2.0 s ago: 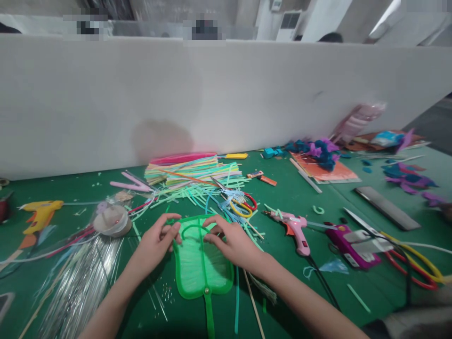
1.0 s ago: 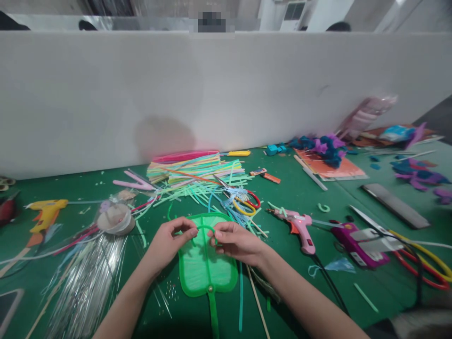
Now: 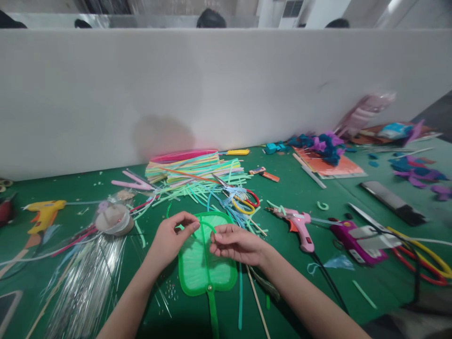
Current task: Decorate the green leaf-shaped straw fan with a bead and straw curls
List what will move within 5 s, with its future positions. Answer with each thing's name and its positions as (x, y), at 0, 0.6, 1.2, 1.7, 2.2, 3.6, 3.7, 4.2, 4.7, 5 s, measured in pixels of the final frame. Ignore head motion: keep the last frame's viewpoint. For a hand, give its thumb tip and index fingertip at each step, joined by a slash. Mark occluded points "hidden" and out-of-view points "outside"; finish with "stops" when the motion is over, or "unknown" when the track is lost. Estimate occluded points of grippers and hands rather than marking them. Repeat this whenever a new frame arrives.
curled green straw: (206, 224) (208, 223) (204, 221) (204, 214) stops
right hand: (215, 236)/(213, 240) (217, 238)/(214, 239) (210, 223)/(211, 223) (210, 215)/(208, 216) (209, 219)/(206, 217) (213, 223)/(207, 219) (213, 222)/(209, 223) (214, 222)/(213, 224) stops

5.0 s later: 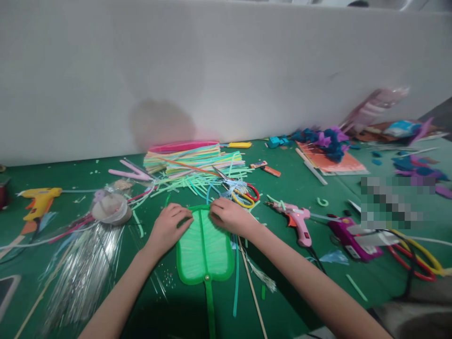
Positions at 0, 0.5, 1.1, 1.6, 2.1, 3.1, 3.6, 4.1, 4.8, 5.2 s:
green leaf-shaped straw fan: (205, 245) (205, 245) (205, 246) (202, 241) (197, 231) (187, 231) (189, 243) (191, 246) (198, 245) (201, 244)
curled green straw: (200, 207) (200, 208) (221, 209) (237, 199) hidden hidden hidden hidden (227, 190) (185, 215)
left hand: (192, 220)/(193, 218) (192, 219)/(192, 210) (204, 225)/(199, 224) (200, 220)/(196, 226) unknown
right hand: (211, 214)/(212, 216) (211, 216)/(212, 220) (233, 199)/(234, 204) (241, 205)/(240, 199) (215, 212)/(213, 206) (217, 216)/(216, 212) (219, 225)/(216, 222) (231, 202)/(232, 200) (234, 188)/(231, 188) (191, 207)/(187, 207)

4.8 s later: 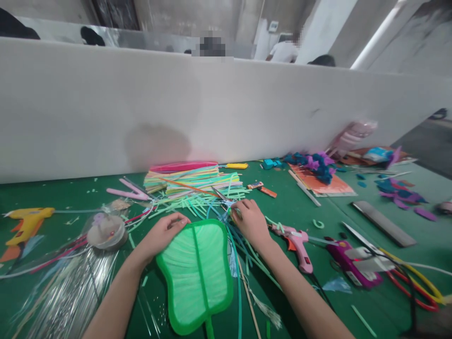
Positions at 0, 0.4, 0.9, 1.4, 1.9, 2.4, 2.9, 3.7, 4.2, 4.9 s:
curled green straw: (227, 211) (186, 239) (181, 244) (190, 232) (187, 233) (189, 231) (190, 228) stops
left hand: (190, 219)/(190, 225) (190, 220)/(196, 221) (187, 215)/(197, 217) (190, 244)/(197, 220) (189, 237)/(196, 221) (190, 236)/(195, 219) (182, 229)/(188, 223) (185, 224)/(189, 226) stops
right hand: (234, 210)/(231, 209) (193, 231)/(189, 230) (194, 232)/(192, 232) (204, 225)/(201, 227) (196, 227)/(194, 229) (197, 240)/(196, 234) (191, 246)/(187, 248) (196, 229)/(191, 235) (195, 235)/(191, 242) (197, 231)/(192, 238)

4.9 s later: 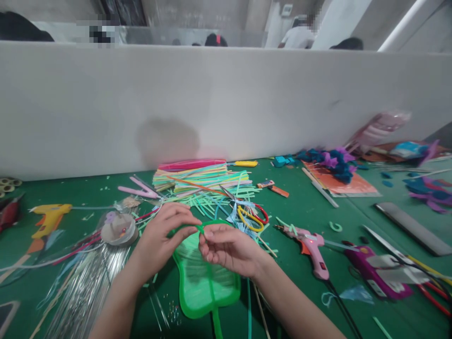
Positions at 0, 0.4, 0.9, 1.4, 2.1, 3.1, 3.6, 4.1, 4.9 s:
curled green straw: (201, 228) (202, 227) (203, 227) (203, 223) (205, 223) (203, 222) (203, 223) (202, 221) (210, 221)
left hand: (193, 227)/(199, 226) (196, 227)/(201, 225) (196, 225)/(204, 224) (198, 221)/(202, 218) (197, 225)/(204, 221) (194, 222)/(201, 215) (193, 223)/(200, 216) (193, 220)/(199, 217) (203, 224)/(205, 223)
right hand: (206, 235)/(201, 241) (204, 233)/(200, 242) (207, 231)/(197, 245) (205, 230)/(198, 236) (212, 225)/(208, 231) (207, 228)/(203, 229) (208, 227)/(198, 230) (208, 239)/(197, 228) (213, 231)/(210, 231)

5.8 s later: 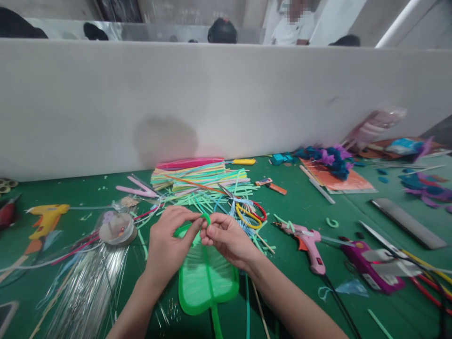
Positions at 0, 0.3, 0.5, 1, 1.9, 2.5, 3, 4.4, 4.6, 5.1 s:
curled green straw: (206, 218) (205, 216) (209, 216) (208, 218) (195, 232) (196, 225) (192, 228) stops
left hand: (201, 220)/(202, 221) (200, 220)/(202, 218) (202, 222)/(204, 218) (203, 223)/(204, 222) (200, 219)/(201, 224) (186, 227)/(184, 232) (189, 244)/(186, 235) (185, 240)/(187, 229) (190, 242)/(193, 228) (191, 242)/(194, 230)
right hand: (207, 229)/(204, 226) (204, 228)/(205, 224) (206, 229)/(208, 225) (206, 234)/(209, 229) (196, 235)/(194, 237) (203, 227)/(202, 223) (201, 225)/(197, 226) (208, 225)/(200, 223) (207, 226)/(200, 224) (206, 229)/(200, 226)

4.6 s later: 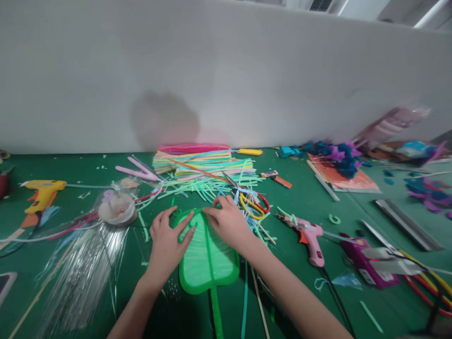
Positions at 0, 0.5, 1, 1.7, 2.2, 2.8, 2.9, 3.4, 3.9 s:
curled green straw: (194, 216) (194, 216) (194, 218) (195, 218) (195, 218) (195, 218) (195, 218) (196, 217) (202, 221)
short bent green straw: (173, 201) (173, 201) (173, 201) (173, 201) (169, 209) (222, 239) (226, 235) (225, 227) (225, 227)
left hand: (192, 227)/(195, 214) (193, 227)/(196, 216) (176, 219)/(180, 210) (173, 219)/(174, 215) (169, 215)/(163, 213) (217, 247)/(216, 241) (216, 246)/(214, 248) (202, 222)/(203, 212) (207, 206)/(207, 210)
right hand: (210, 213)/(203, 210) (209, 216)/(202, 213) (210, 215)/(202, 210) (277, 204)/(268, 195) (260, 227)/(250, 220) (226, 239)/(227, 247) (229, 235)/(229, 243) (239, 225)/(240, 235) (237, 223)/(239, 236)

